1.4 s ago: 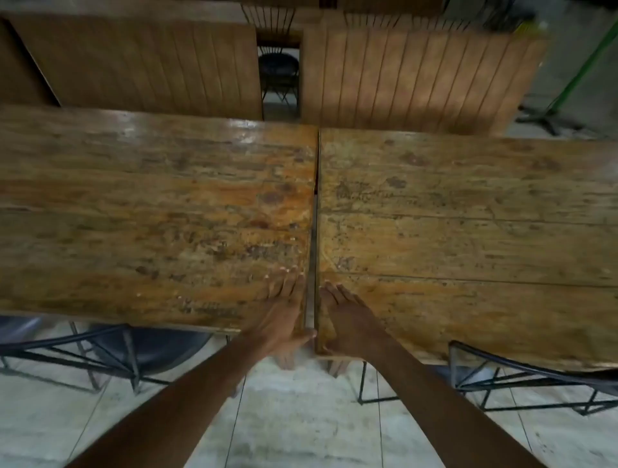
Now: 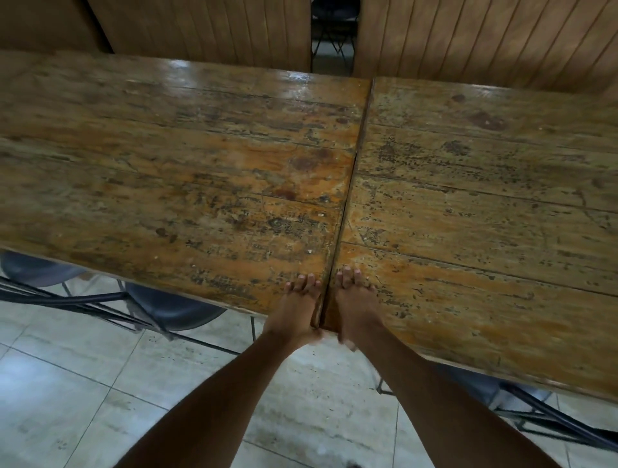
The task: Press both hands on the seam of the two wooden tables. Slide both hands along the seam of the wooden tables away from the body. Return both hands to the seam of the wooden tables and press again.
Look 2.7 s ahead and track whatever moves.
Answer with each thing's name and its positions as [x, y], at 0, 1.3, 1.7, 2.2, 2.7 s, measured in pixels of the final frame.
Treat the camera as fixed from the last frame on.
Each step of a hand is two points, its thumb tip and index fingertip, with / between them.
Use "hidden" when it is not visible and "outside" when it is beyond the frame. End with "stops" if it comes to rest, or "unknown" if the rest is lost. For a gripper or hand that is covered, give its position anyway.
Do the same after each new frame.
left hand: [327, 335]/[320, 279] outside outside outside outside
right hand: [344, 340]/[343, 269] outside outside outside outside

